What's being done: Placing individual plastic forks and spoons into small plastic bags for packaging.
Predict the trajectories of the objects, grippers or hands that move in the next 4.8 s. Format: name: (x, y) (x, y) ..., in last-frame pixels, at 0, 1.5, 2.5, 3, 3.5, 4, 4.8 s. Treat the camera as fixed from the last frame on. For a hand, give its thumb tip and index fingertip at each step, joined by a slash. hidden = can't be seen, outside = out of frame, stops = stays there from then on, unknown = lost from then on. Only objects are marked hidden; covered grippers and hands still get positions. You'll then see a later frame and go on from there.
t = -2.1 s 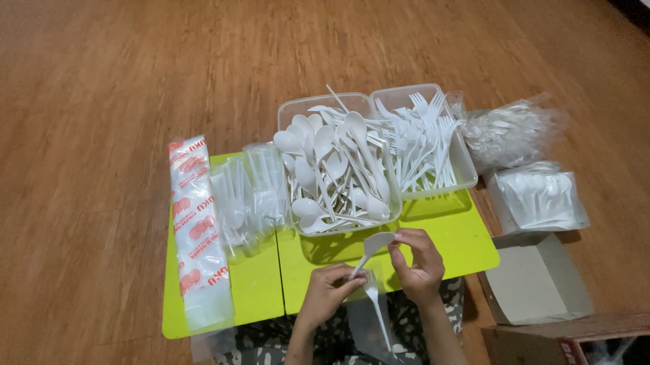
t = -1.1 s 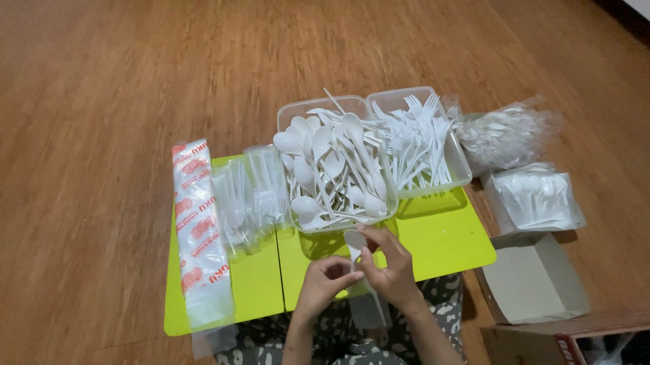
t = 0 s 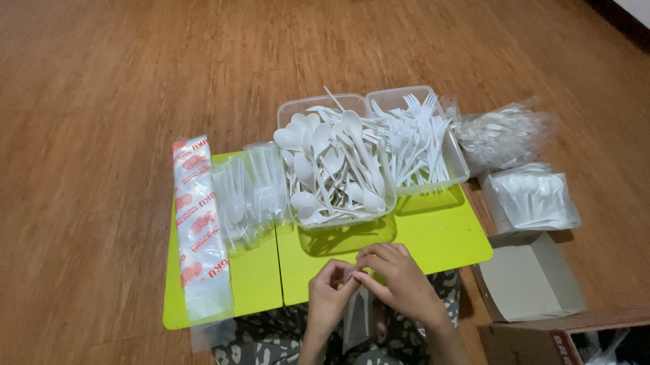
small clear plastic bag: (359, 309) (355, 294) (307, 289) (325, 293) (327, 298) (324, 298) (319, 294)
white plastic fork: (367, 309) (367, 297) (324, 279) (338, 285) (337, 285) (335, 287) (330, 285)
white plastic spoon: (350, 304) (348, 296) (298, 297) (318, 302) (316, 305) (314, 305) (304, 297)
left hand: (360, 277)/(354, 276) (354, 300)/(354, 280) (297, 282)/(289, 264) (320, 285)/(318, 276) (316, 288)/(315, 275) (312, 283)/(309, 276) (305, 278)/(300, 270)
right hand: (359, 279)/(359, 269) (363, 285)/(367, 244) (338, 320)/(347, 299) (336, 302)/(343, 293) (337, 298)/(339, 290) (334, 302)/(337, 292) (336, 298)/(334, 293)

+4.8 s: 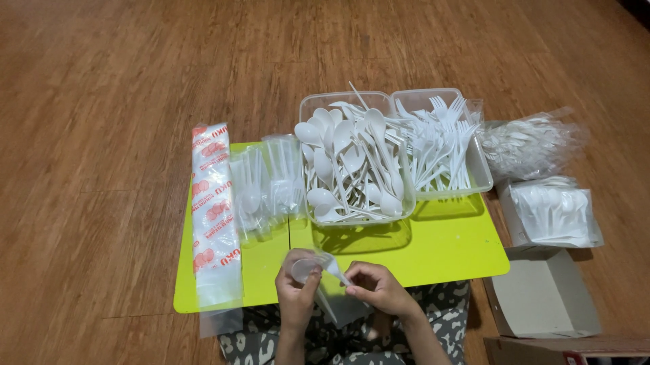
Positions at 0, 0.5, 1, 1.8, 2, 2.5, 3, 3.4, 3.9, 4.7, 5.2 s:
small clear plastic bag: (332, 287) (328, 292) (308, 277) (271, 194) (284, 197) stops
white plastic fork: (344, 280) (341, 284) (321, 279) (272, 188) (280, 190) (280, 190) hidden hidden hidden hidden hidden
white plastic spoon: (317, 289) (317, 297) (297, 282) (260, 194) (267, 193) (267, 193) hidden hidden hidden hidden hidden
small clear plastic bag: hidden hidden hidden hidden hidden hidden (238, 291) (238, 300) outside (390, 259) (387, 267)
left hand: (319, 270)/(314, 262) (310, 263)/(315, 259) (279, 245)/(283, 236) (284, 214)/(282, 208) (290, 231)/(292, 220) (254, 262)/(249, 238) (255, 255)/(239, 229) (257, 253)/(235, 224) (253, 250)/(236, 225) (384, 252)/(382, 246) (388, 250)/(392, 242)
right hand: (348, 293)/(345, 287) (348, 304)/(346, 294) (343, 315)/(347, 313) (344, 315)/(352, 316) (344, 314)/(352, 316) (294, 309)/(289, 295) (251, 311)/(245, 308) (257, 322)/(251, 320) outside (416, 241)/(420, 227) (466, 158)/(472, 144)

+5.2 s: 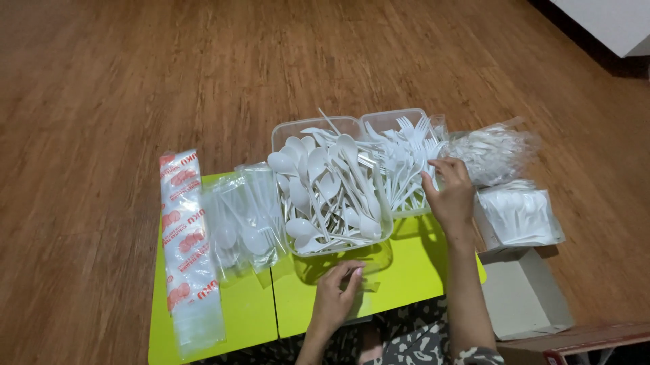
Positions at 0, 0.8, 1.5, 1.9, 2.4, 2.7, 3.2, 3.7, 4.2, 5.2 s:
white plastic fork: (421, 170) (423, 167) (425, 168) (427, 168) (432, 171) (435, 170) (433, 170) (460, 172) (403, 234) (395, 242)
left hand: (360, 274)/(363, 265) (363, 273)/(367, 268) (363, 274)/(366, 269) (365, 274)/(366, 270) (363, 273)/(365, 271) (362, 274)/(364, 270) (362, 273)/(362, 269) (357, 272)/(357, 267) (368, 277)/(368, 266) (373, 280)/(365, 278)
right hand: (425, 177)/(429, 164) (417, 179)/(423, 166) (410, 177)/(425, 156) (423, 170)/(438, 150) (431, 167)/(439, 167) (442, 164)/(439, 164) (437, 164)/(436, 166) (476, 171)/(482, 166) (397, 237)/(416, 219) (388, 246)/(398, 233)

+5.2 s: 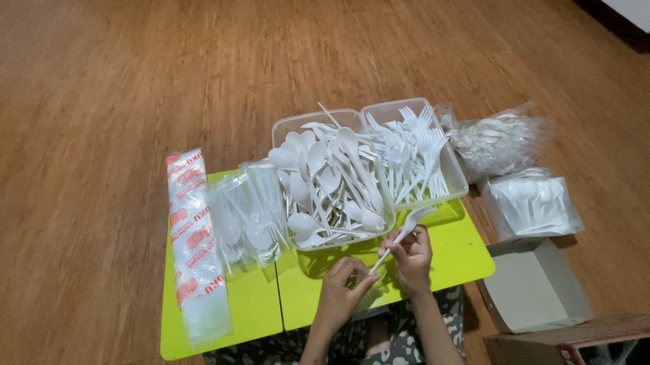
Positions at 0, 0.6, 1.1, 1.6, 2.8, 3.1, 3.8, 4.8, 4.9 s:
white plastic fork: (397, 239) (384, 249) (374, 259) (372, 273) (365, 274) (365, 274) (366, 273) (373, 277) (372, 280)
white plastic spoon: (366, 179) (366, 179) (366, 179) (366, 179) (366, 179) (361, 185) (408, 195) (402, 221) (403, 221)
left hand: (376, 279)/(367, 277) (371, 279)/(367, 264) (366, 278)/(364, 262) (364, 278)/(358, 262) (366, 280)/(354, 250) (366, 279)/(353, 250) (367, 277)/(359, 254) (374, 283)/(372, 273) (374, 285)/(375, 279)
right hand: (390, 244)/(401, 231) (373, 258)/(382, 240) (367, 263)/(369, 249) (374, 265)/(378, 235) (355, 202)/(361, 182) (355, 192)/(362, 190) (416, 195)/(425, 189) (394, 247)/(391, 241) (387, 250)/(393, 242)

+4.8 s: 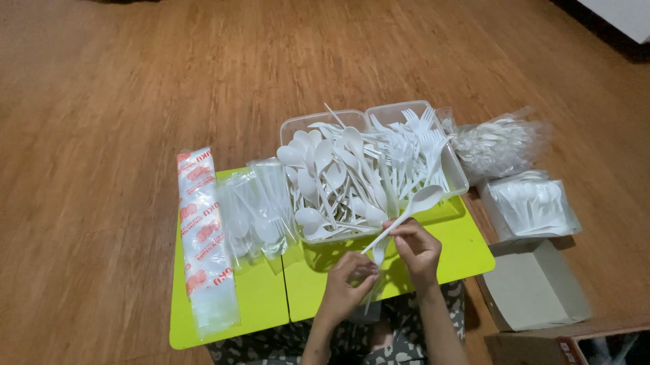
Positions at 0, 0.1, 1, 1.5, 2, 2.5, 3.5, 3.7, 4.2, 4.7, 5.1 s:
small clear plastic bag: (365, 292) (365, 292) (364, 294) (362, 298) (361, 302) (360, 298) (355, 310) (355, 311) (357, 316) (352, 306) (332, 306)
white plastic fork: (375, 272) (374, 274) (373, 282) (375, 288) (376, 292) (376, 288) (373, 290) (370, 298) (368, 313) (356, 310) (336, 309)
white plastic spoon: (402, 218) (403, 218) (384, 245) (380, 251) (382, 258) (367, 268) (352, 286) (351, 290) (355, 306) (345, 307) (325, 310)
left hand: (376, 278)/(374, 267) (376, 280)/(377, 274) (376, 280)/(376, 272) (376, 281)/(363, 251) (379, 290)/(372, 254) (375, 282)/(360, 248) (369, 276)/(348, 243) (369, 273)/(347, 242) (370, 283)/(352, 242) (354, 321)/(352, 289) (318, 323)/(319, 306)
right hand: (395, 242)/(392, 236) (389, 245)/(395, 237) (381, 264)/(393, 223) (385, 259)/(398, 230) (394, 242)/(397, 217) (382, 248)/(381, 231) (372, 263)/(367, 244) (367, 267)/(366, 257) (358, 281)/(362, 275) (372, 284)/(371, 283) (363, 293)/(353, 278)

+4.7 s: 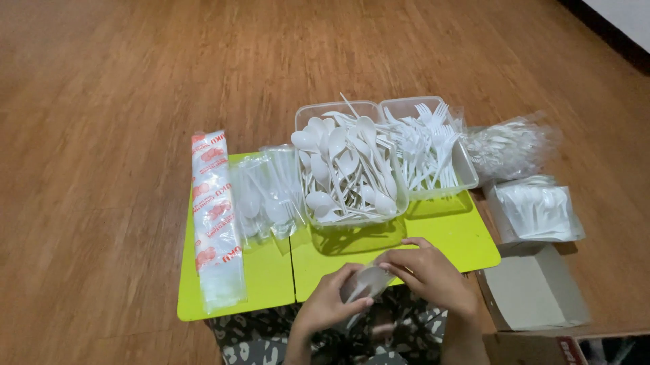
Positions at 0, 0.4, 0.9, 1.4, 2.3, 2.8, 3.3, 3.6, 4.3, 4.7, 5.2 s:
small clear plastic bag: (364, 290) (343, 289) (230, 194) (277, 197) (284, 203) stops
white plastic fork: (368, 294) (348, 292) (245, 192) (282, 194) (292, 197) stops
white plastic spoon: (356, 291) (337, 293) (233, 207) (275, 197) (282, 200) stops
small clear plastic bag: hidden hidden hidden hidden hidden (222, 294) (225, 294) (225, 301) (296, 329) (343, 300) (375, 277)
left hand: (365, 305)/(363, 275) (329, 305)/(331, 288) (234, 211)/(237, 197) (272, 200)/(281, 190) (231, 270)/(210, 246) (236, 269)/(214, 244) (238, 269)/(216, 244) (238, 268)/(217, 244) (231, 275)/(230, 262) (341, 284)/(343, 283) (379, 266)/(375, 268)
right hand: (386, 269)/(384, 269) (378, 277)/(369, 261) (353, 268)/(348, 263) (340, 273)/(339, 268) (296, 303)/(297, 297) (240, 316)/(233, 300) (239, 315)/(236, 310) (240, 320)/(237, 316) (300, 303)/(296, 304) (351, 277)/(348, 274) (433, 188)/(437, 178)

